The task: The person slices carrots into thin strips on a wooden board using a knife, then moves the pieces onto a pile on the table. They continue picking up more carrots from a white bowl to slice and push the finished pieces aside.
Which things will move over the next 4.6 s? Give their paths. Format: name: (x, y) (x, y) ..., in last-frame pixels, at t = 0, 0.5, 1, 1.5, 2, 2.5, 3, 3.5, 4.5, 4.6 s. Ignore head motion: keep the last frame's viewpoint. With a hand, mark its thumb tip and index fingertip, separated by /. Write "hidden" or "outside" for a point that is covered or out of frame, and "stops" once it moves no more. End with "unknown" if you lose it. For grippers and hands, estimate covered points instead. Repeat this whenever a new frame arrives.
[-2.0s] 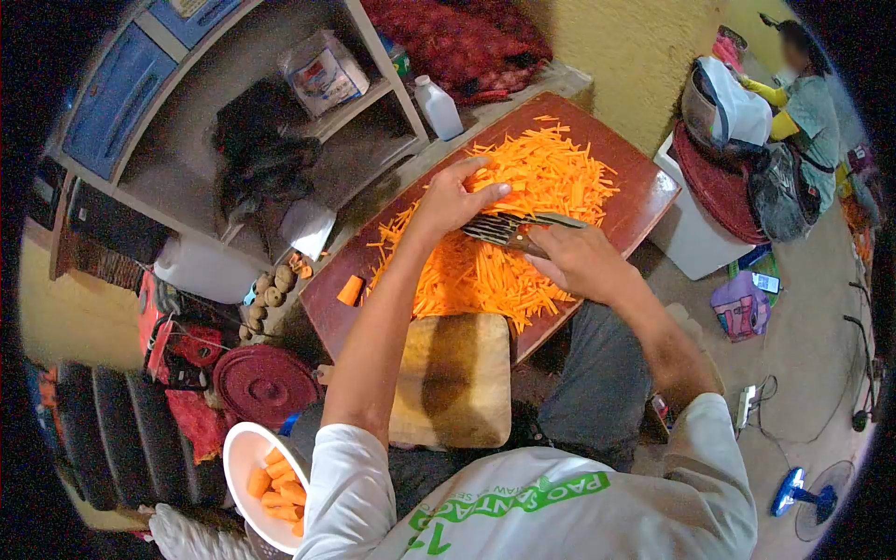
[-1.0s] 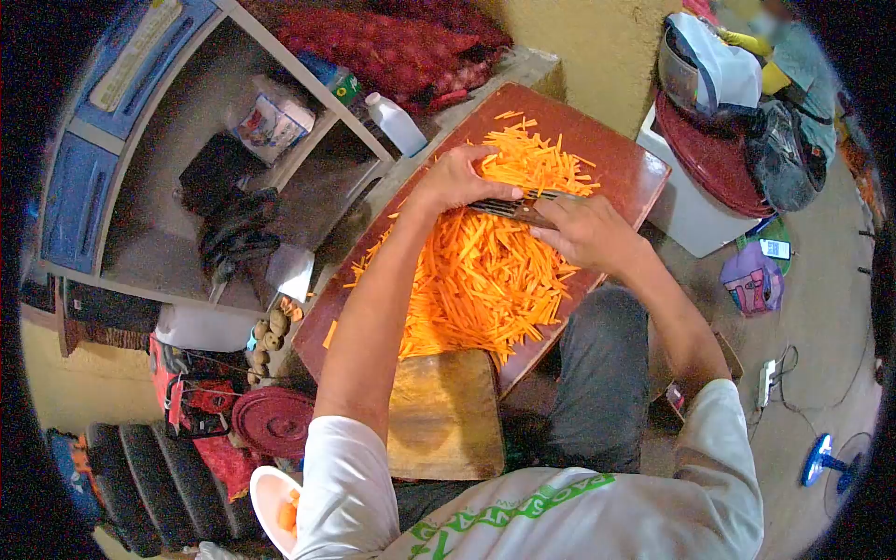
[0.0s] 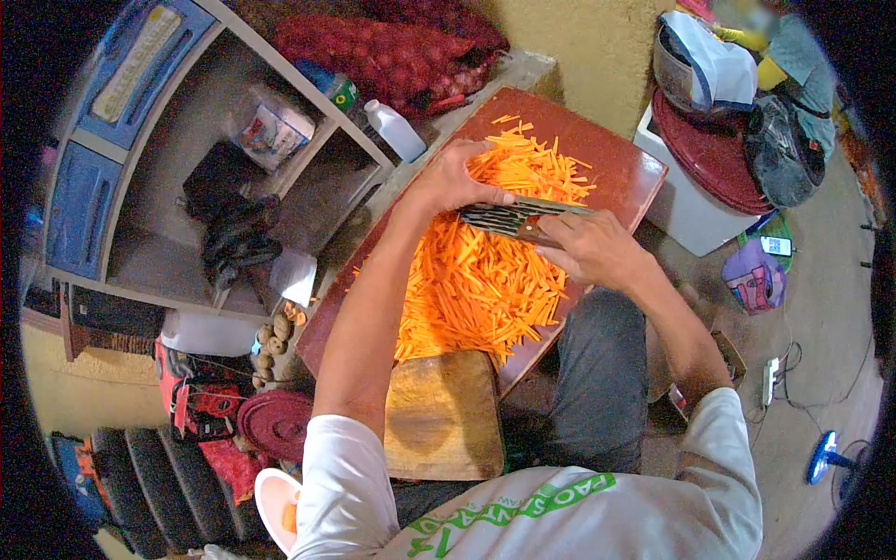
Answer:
cleaver with patterned blade and wooden handle: (518, 220) (524, 223) (500, 218) (445, 360) (455, 413) stops
stack of carrot slices: hidden hidden hidden hidden (345, 395) (340, 397) (358, 372) (357, 373) (355, 381) (356, 381)
left hand: (507, 198)/(486, 145) (484, 173)/(473, 145) (464, 228)/(418, 181) (415, 377)/(370, 351) (365, 412)/(343, 395) (352, 409)/(335, 399) (377, 376)/(346, 358) (371, 378)/(348, 365) (376, 392)/(356, 379) (377, 393)/(357, 380)
right hand: (541, 253)/(543, 225) (552, 269)/(550, 231) (525, 235)/(516, 252) (461, 413)/(456, 387) (462, 456)/(445, 435) (576, 305)/(591, 248) (585, 308)/(592, 282) (581, 313)/(589, 283) (602, 345)/(619, 297) (596, 381)/(619, 328)

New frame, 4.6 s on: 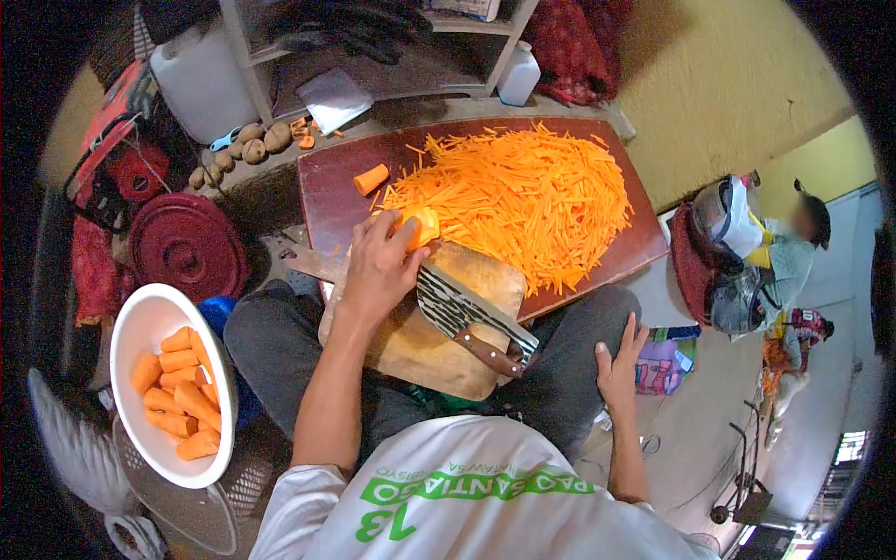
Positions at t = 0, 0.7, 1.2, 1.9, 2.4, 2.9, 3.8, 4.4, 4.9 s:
cleaver with patterned blade and wooden handle: (470, 318) (470, 318) (470, 318) (470, 318) (470, 314) (510, 316) (492, 337) (485, 331) (468, 315)
stack of carrot slices: (410, 227) (427, 292) (413, 294) (409, 336) (425, 330) (466, 308) (452, 314) (458, 310) (463, 304)
left hand: (422, 253)/(416, 226) (434, 313)/(423, 284) (419, 312)/(409, 283) (421, 355)/(407, 330) (436, 349)/(421, 324) (473, 325)/(467, 297) (456, 338)/(460, 310) (463, 328)/(470, 310) (457, 332)/(462, 315)
right hand: (600, 345)/(634, 315) (561, 415)/(596, 369) (564, 418)/(592, 376) (547, 406)/(561, 374) (496, 366)/(480, 329) (536, 353)/(533, 316) (516, 384)/(517, 339) (507, 373)/(507, 333) (490, 355)/(493, 309)

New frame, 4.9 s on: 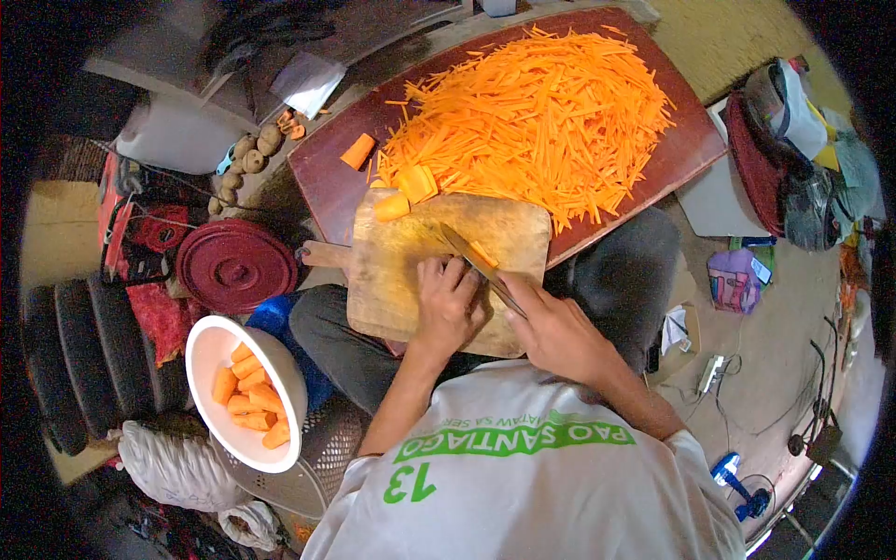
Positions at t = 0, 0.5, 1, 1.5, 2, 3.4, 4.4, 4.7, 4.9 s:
cleaver with patterned blade and wooden handle: (486, 272) (477, 270) (485, 281) (481, 284) (467, 276) (473, 288) (474, 288) (490, 290) (488, 297)
left hand: (477, 292)/(477, 275) (474, 295)/(476, 276) (471, 303)/(473, 278) (471, 301)/(472, 276) (464, 303)/(466, 279) (463, 306)/(463, 282) (462, 304)/(461, 283) (458, 303)/(453, 275) (460, 292)/(455, 275)
right hand: (508, 319)/(505, 266) (501, 313)/(496, 268) (518, 330)/(511, 286) (509, 329)/(504, 289) (493, 316)/(486, 273) (503, 330)/(496, 290) (498, 325)/(489, 281) (511, 327)/(504, 283) (512, 336)/(505, 296)

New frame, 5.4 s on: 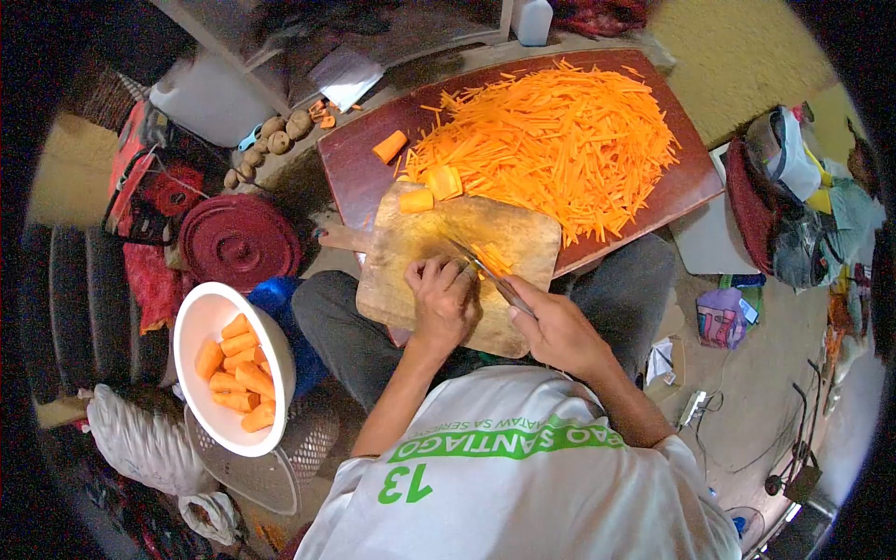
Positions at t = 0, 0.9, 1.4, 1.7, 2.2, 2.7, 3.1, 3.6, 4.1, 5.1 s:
cleaver with patterned blade and wooden handle: (493, 279) (548, 228) (539, 257) (525, 280) (527, 282) (532, 262) (538, 247) (551, 264) (541, 261) (525, 288)
stack of carrot slices: (491, 263) (531, 198) hidden hidden hidden hidden hidden hidden hidden hidden
stack of carrot slices: (444, 183) (444, 183) (444, 183) (447, 185) (443, 181) (440, 211) (464, 263) (473, 279) (473, 279) (490, 276)
left hand: (471, 289)/(471, 271) (466, 274)/(459, 278) (472, 251)/(465, 241) (452, 206)/(437, 169) (449, 201)/(439, 161) (454, 226)/(431, 191) (495, 263)/(479, 235) (530, 240)/(519, 195) (508, 202)/(502, 170) (488, 297)/(494, 271)
right hand: (514, 314)/(510, 277) (568, 253)/(562, 226) (560, 297)/(561, 266) (543, 319)/(545, 291) (545, 320)/(542, 290) (558, 302)/(556, 270) (562, 286)/(556, 254) (562, 295)/(554, 265) (562, 299)/(554, 269) (549, 328)/(545, 293)

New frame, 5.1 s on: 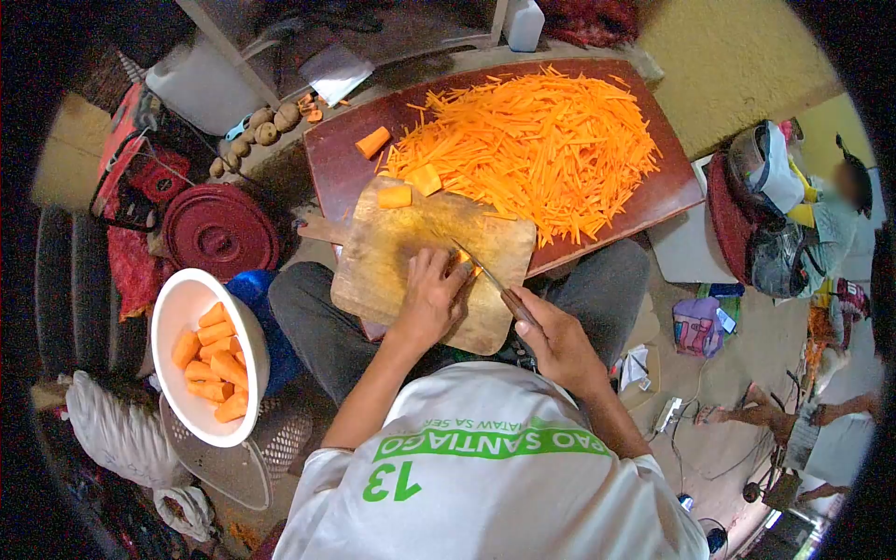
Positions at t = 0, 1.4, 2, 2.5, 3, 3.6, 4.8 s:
cleaver with patterned blade and wooden handle: (497, 284) (473, 269) (464, 265) (463, 267) (462, 269) (471, 290) (465, 283)
left hand: (461, 293)/(468, 267) (455, 305)/(466, 269) (456, 306)/(465, 271) (454, 308)/(463, 274) (452, 305)/(460, 275) (450, 308)/(453, 276) (448, 305)/(449, 278)
right hand: (520, 324)/(517, 289) (496, 307)/(492, 275) (491, 306)/(486, 276) (482, 300)/(478, 269) (481, 297)/(475, 266) (494, 325)/(487, 291) (490, 319)/(478, 286)

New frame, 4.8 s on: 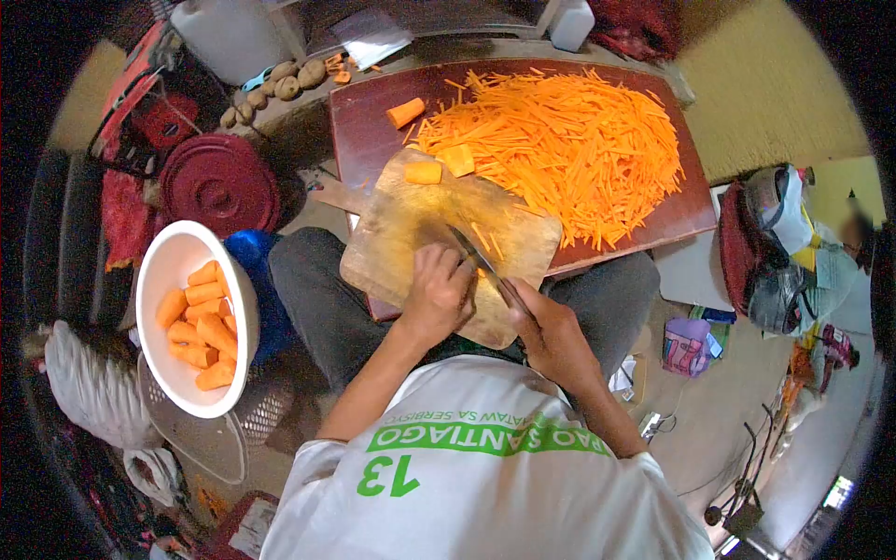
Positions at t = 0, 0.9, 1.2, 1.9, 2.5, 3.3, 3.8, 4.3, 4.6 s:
cleaver with patterned blade and wooden handle: (493, 274) (494, 259) (503, 285) (521, 262) (537, 244) (520, 258) (519, 262) (514, 268) (519, 276)
stack of carrot slices: (477, 266) (473, 256) (476, 244) (493, 237) hidden hidden hidden hidden hidden
rounded stack of carrot slices: (423, 172) (423, 172) (423, 172) (423, 172) (423, 172) (444, 185) (478, 249) stops
left hand: (465, 293)/(471, 266) (465, 285)/(467, 269) (468, 278)/(468, 263) (469, 276)/(472, 261) (440, 212)/(437, 184) (450, 199)/(442, 174) (474, 269)/(470, 243) (488, 265)/(484, 239) (487, 268)/(486, 239)
right hand: (515, 315)/(505, 279) (518, 295)/(515, 265) (527, 324)/(523, 291) (539, 305)/(537, 275) (550, 276)/(546, 254) (539, 296)/(536, 271) (538, 300)/(532, 274) (529, 317)/(529, 283) (532, 327)/(537, 290)

